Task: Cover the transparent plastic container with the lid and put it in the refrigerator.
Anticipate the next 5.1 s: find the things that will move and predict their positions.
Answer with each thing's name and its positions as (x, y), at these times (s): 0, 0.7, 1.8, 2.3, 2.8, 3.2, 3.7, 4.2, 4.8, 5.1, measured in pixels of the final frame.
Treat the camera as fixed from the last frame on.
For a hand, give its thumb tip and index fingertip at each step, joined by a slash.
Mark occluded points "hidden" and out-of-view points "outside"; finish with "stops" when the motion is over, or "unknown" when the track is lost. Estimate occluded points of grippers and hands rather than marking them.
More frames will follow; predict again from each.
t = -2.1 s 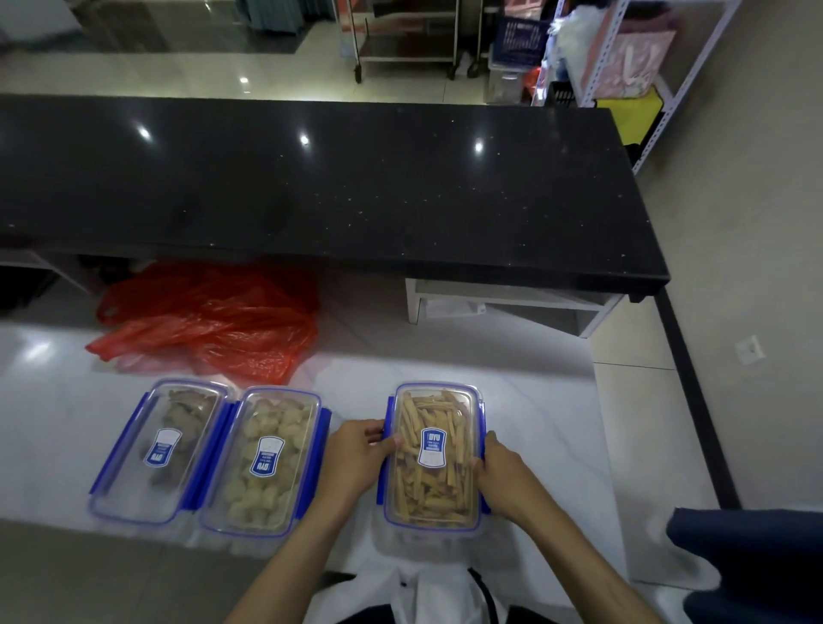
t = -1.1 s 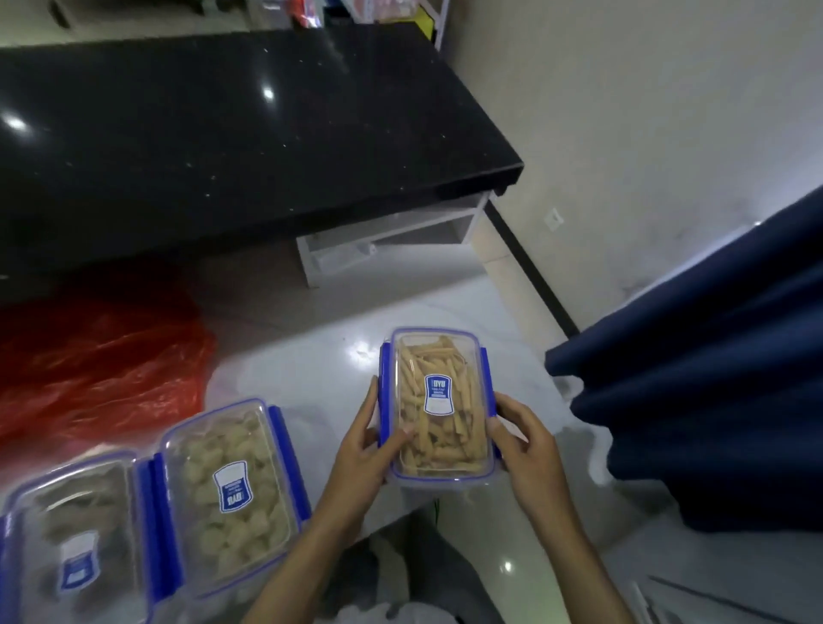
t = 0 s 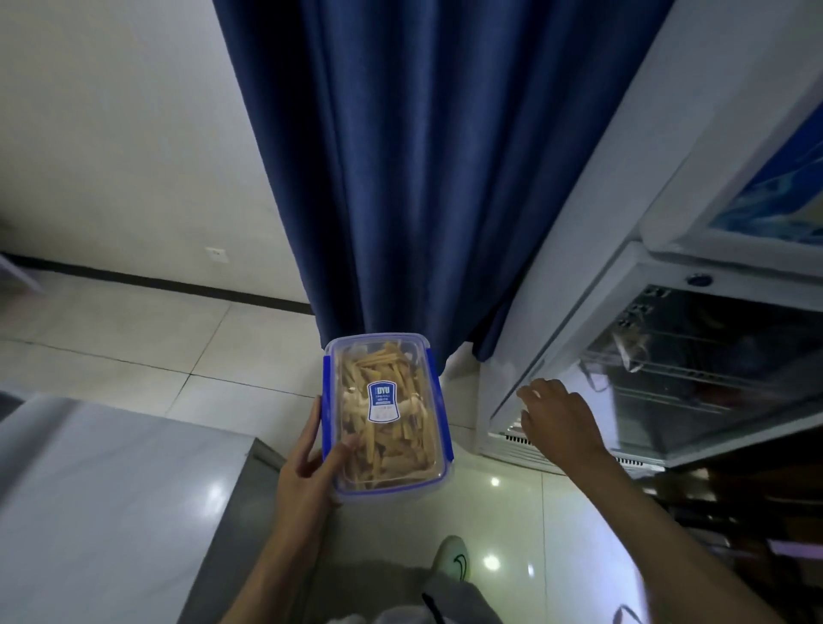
clear blue-clip container of stick-shaped food: (385, 414) (449, 381) (536, 419) (666, 384) (721, 335) (685, 326) (654, 314) (638, 290) (620, 267) (637, 267)
glass refrigerator door: (682, 367) (668, 356) (812, 505) stops
left hand: (352, 444)/(331, 401) (407, 415)/(384, 380) (493, 424)/(483, 387) (610, 395)/(597, 376) (700, 380)/(657, 364) (644, 339)/(633, 333) (630, 344)/(619, 326) (609, 319)/(613, 295) (610, 285)/(602, 257) (629, 316)/(639, 283)
right hand: (537, 424)/(531, 407) (543, 369)/(544, 351) (611, 427)/(580, 426) (680, 386)/(664, 375) (716, 355)/(718, 342) (679, 353)/(685, 353) (654, 351)/(673, 334) (636, 322)/(657, 299) (627, 292)/(646, 266) (640, 315)/(639, 288)

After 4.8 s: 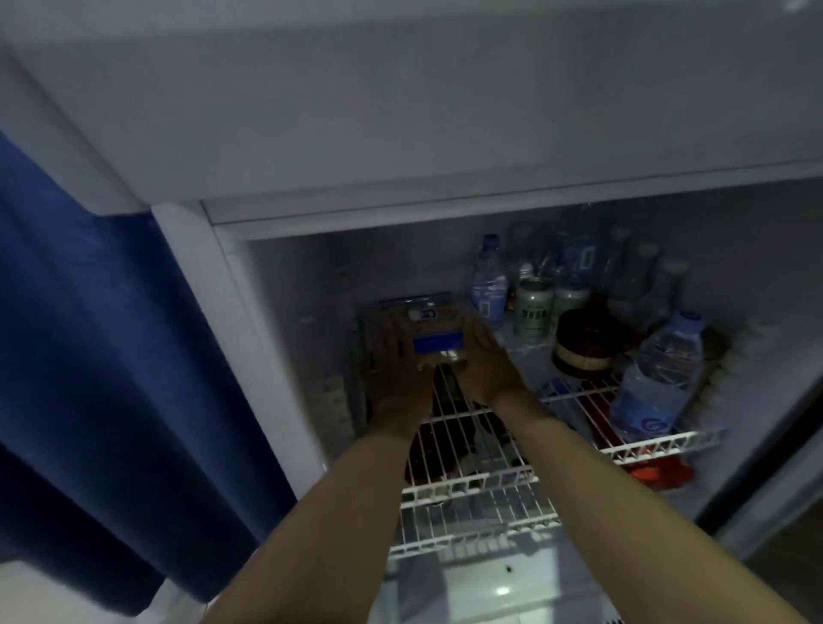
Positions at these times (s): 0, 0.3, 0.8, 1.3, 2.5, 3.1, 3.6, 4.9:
clear blue-clip container of stick-shaped food: (422, 329) (402, 318) stops
left hand: (427, 360)/(401, 324) (439, 403)/(431, 343) outside/(163, 552) unknown
right hand: (460, 362)/(469, 318) (468, 393)/(454, 351) (292, 582)/(288, 533) unknown

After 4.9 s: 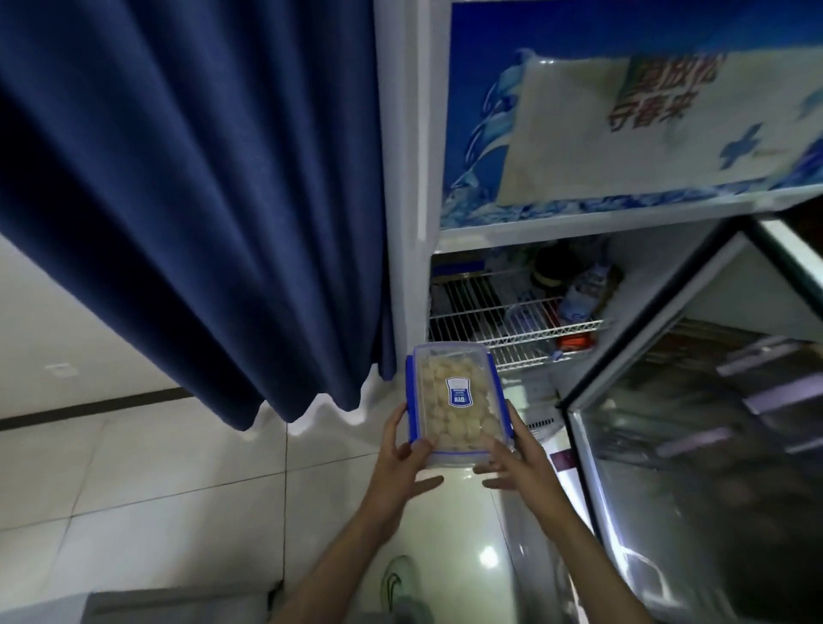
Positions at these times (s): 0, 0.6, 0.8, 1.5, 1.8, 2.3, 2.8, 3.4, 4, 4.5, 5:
clear blue-clip container of round pale food: (458, 401) (480, 336) (475, 325) (460, 304) stops
left hand: (438, 438)/(413, 404) (478, 354)/(454, 338) (471, 353)/(455, 335) (464, 367)/(462, 326) (458, 384)/(456, 350) (393, 614)/(369, 570) outside unknown
right hand: (485, 441)/(501, 400) (505, 355)/(514, 332) (499, 344)/(505, 323) (487, 321)/(483, 311) (493, 350)/(490, 326) (440, 509)/(431, 494) outside outside unknown

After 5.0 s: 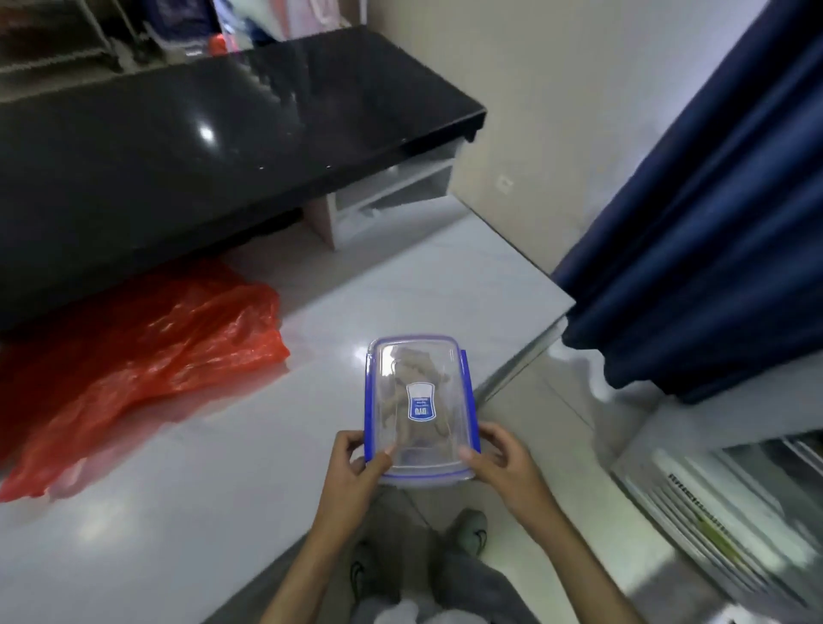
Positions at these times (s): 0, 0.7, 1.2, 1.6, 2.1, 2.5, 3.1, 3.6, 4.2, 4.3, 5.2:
clear blue-clip container of gray-brown food: (420, 408) (783, 472) outside outside outside outside outside stops
left hand: (393, 455)/(378, 443) (787, 508)/(704, 474) outside/(822, 494) outside outside outside outside outside outside outside outside
right hand: (461, 455)/(466, 431) outside/(820, 517) outside outside outside outside outside outside outside outside outside

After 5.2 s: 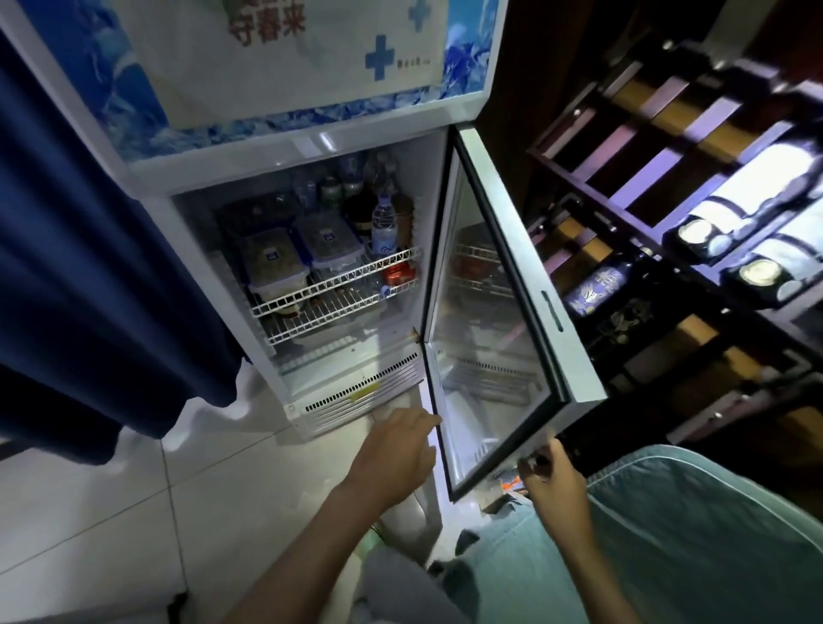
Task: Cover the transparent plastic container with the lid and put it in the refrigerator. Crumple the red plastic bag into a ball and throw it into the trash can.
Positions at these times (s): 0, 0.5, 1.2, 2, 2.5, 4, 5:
glass refrigerator door: (495, 328) (406, 305) (355, 255) (340, 235) (325, 228) hidden hidden
left hand: (432, 444)/(439, 415) (367, 436)/(348, 394) (220, 316)/(199, 305) (180, 254)/(160, 233) (177, 260)/(163, 252) outside unknown
right hand: (520, 469)/(531, 453) (387, 461)/(379, 429) (272, 347)/(260, 322) (267, 294)/(274, 239) (266, 305)/(260, 250) outside unknown

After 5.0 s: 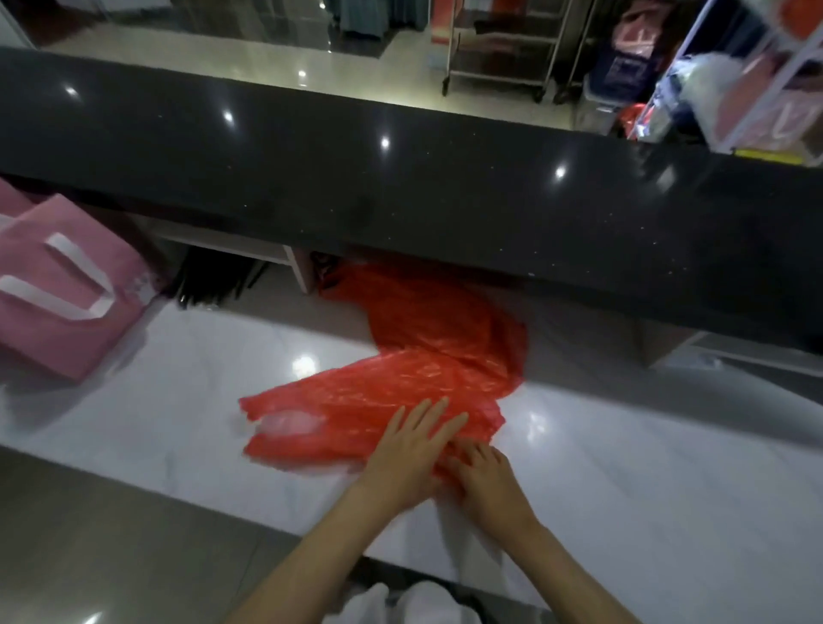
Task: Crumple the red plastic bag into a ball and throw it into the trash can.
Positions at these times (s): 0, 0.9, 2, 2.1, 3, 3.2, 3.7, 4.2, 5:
red plastic bag: (411, 380) (395, 364) (402, 388) (401, 393) (408, 442) (424, 457) (379, 523) outside hidden
left hand: (436, 479)/(460, 413) (345, 466)/(367, 421) (384, 407)/(412, 352) (390, 411)/(407, 371) (412, 441)/(419, 422) (426, 451)/(431, 428) (351, 541)/(348, 520) outside outside
right hand: (449, 484)/(434, 460) (433, 448)/(438, 412) (448, 381)/(465, 343) (422, 430)/(438, 346) (463, 451)/(460, 402) (433, 488)/(436, 402) (437, 483)/(426, 468) (233, 612)/(181, 566) outside

